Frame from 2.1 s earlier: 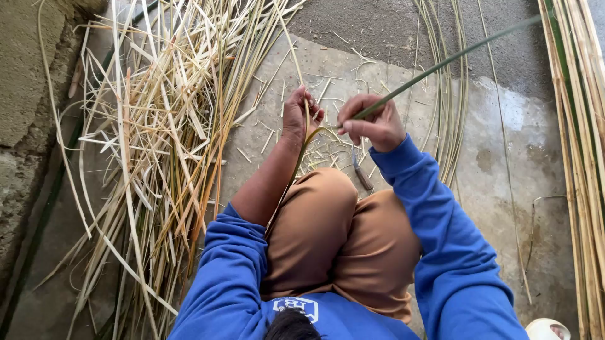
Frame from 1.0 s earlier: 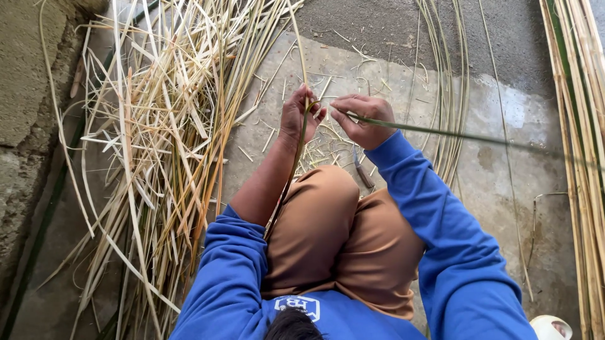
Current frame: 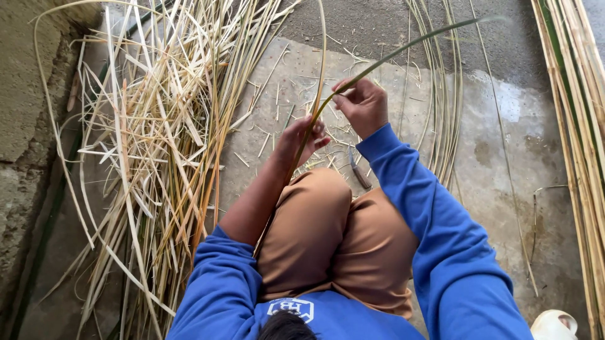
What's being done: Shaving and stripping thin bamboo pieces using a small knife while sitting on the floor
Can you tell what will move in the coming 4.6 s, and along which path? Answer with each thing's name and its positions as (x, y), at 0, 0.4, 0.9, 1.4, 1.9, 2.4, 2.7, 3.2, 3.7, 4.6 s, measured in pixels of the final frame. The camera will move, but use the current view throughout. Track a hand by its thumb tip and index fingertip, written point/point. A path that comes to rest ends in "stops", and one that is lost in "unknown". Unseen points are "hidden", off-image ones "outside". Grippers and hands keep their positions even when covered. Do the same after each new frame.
long green bamboo strip with orange end: (364, 74) (367, 101) (362, 102) (352, 94) (355, 107) (377, 102) (400, 103) (421, 102) (415, 98) (403, 61)
long pale bamboo strip: (323, 59) (310, 55) (301, 54) (304, 48) (293, 44) (320, 48) (318, 44) (327, 41) (309, 46) (277, 56)
left hand: (309, 115)/(316, 125) (301, 108)/(305, 118) (298, 95)/(305, 100) (302, 85)/(310, 93) (296, 81)/(305, 86) (312, 101)/(319, 101) (313, 89)/(320, 89) (323, 71)/(331, 71) (308, 75)/(317, 71) (288, 84)/(293, 82)
right hand: (333, 97)/(338, 92) (331, 111)/(336, 110) (329, 116)/(334, 108) (315, 118)/(314, 111) (307, 129)/(304, 120) (324, 105)/(323, 98) (328, 94)/(324, 89) (341, 82)/(340, 76) (333, 91)/(330, 84) (335, 97)/(337, 83)

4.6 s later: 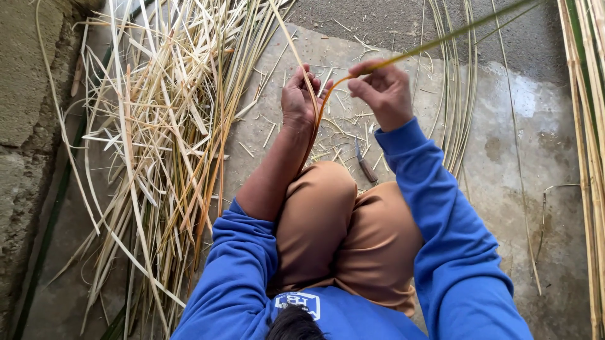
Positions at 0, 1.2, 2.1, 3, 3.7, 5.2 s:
long green bamboo strip with orange end: (425, 47) (429, 53) (374, 29) (328, 40) (400, 28) (467, 122)
long pale bamboo strip: (288, 38) (295, 47) (288, 55) (287, 56) (285, 60) hidden
left hand: (300, 69)/(305, 67) (301, 92)/(309, 94) (291, 111)/(299, 114) (288, 117)/(295, 119) (274, 128)/(280, 130) (271, 187)/(267, 184)
right hand: (351, 85)/(354, 70) (329, 108)/(330, 98) (329, 102)/(328, 96) (314, 121)/(312, 125) (420, 79)/(413, 84) (375, 183)/(377, 180)

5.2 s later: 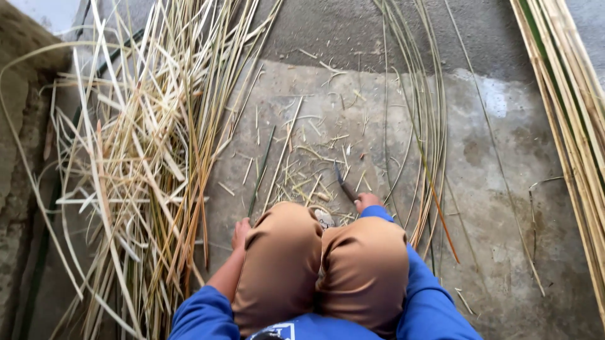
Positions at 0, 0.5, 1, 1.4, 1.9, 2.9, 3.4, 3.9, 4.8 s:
small knife with wooden handle: (346, 188) (346, 188) (346, 192) (346, 195) (342, 206) (303, 197) (313, 149) (349, 128) (319, 165)
thin green bamboo strip: (257, 189) (257, 189) (272, 179) (274, 184) (276, 194) (246, 289) (249, 260) (238, 261) (286, 214)
left hand: (253, 223)/(250, 220) (256, 213)/(251, 207) (258, 212)/(255, 209) (258, 207)/(259, 202) (265, 213)/(267, 209) (263, 242)/(268, 233) unknown
right hand: (357, 201)/(359, 198) (343, 198)/(350, 194) (344, 208)/(348, 195) (342, 204)/(345, 204) (340, 206)/(339, 211) (296, 159)/(295, 160) (306, 120)/(305, 128) (348, 95)/(342, 96) (309, 134)/(305, 140)

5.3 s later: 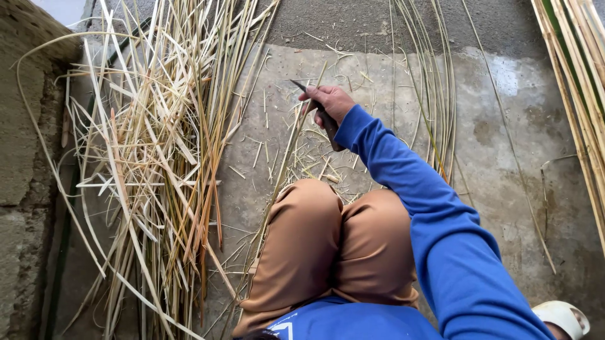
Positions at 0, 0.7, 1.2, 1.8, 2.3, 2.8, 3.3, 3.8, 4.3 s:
small knife with wooden handle: (321, 113) (327, 127) (335, 147) (333, 148) (332, 147) (331, 148) (342, 135) (327, 153) (333, 139)
thin green bamboo strip: (282, 175) (300, 129) (306, 129) (305, 134) (306, 135) (304, 138) (291, 142) (300, 139) (302, 143)
right hand: (310, 88)/(306, 97) (311, 98)/(308, 105) (320, 127)/(310, 121) (316, 133)/(307, 130) (315, 131)/(307, 125) (316, 134)/(309, 120) (332, 115)/(322, 104) (310, 138)/(300, 133) (318, 117)/(318, 121)

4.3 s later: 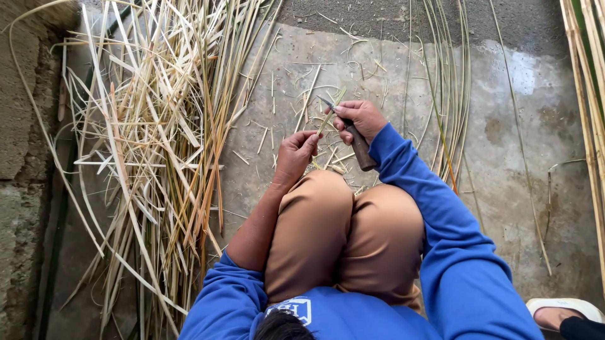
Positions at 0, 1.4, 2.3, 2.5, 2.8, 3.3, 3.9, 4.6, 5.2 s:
small knife with wooden handle: (351, 130) (376, 143) (331, 156) (333, 157) (343, 140) (337, 153) (344, 142) (371, 118) (336, 151)
thin green bamboo strip: (318, 132) (297, 143) (305, 145) (307, 146) (312, 147) (311, 145) (313, 146) (307, 145) (315, 142)
left hand: (316, 135)/(320, 135) (299, 148)/(298, 141) (301, 143)/(306, 146) (303, 145)/(308, 148) (307, 149)/(313, 147) (307, 144)/(313, 143) (308, 148)/(316, 146) (300, 147)/(306, 141) (314, 142)/(312, 135)
right hand: (337, 106)/(337, 111) (368, 127)/(368, 132) (321, 146)/(307, 134) (323, 148)/(308, 140) (334, 127)/(325, 120) (329, 146)/(315, 138) (335, 132)/(326, 121) (370, 102)/(362, 93) (329, 139)/(315, 127)

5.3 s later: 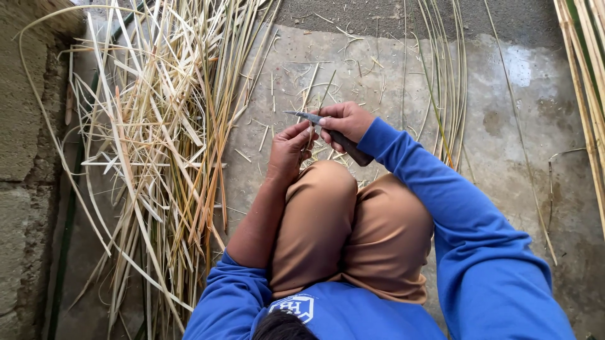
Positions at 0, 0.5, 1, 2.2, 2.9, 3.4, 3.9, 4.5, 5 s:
small knife with wooden handle: (332, 133) (358, 105) (333, 134) (334, 136) (366, 104) (344, 128) (371, 103) (339, 132) (353, 115)
left hand: (310, 129)/(309, 123) (312, 137)/(312, 128) (311, 134)/(311, 126) (306, 136)/(309, 129) (306, 141)/(311, 133) (309, 138)/(314, 131) (310, 142)/(314, 135) (311, 139)/(312, 129) (312, 143)/(313, 134)
right hand: (324, 124)/(312, 114) (351, 92)/(345, 85) (325, 124)/(315, 120) (325, 126)/(315, 120) (361, 84)/(357, 78) (334, 114)/(328, 110) (368, 84)/(362, 77) (331, 121)/(322, 115) (348, 97)/(345, 95)

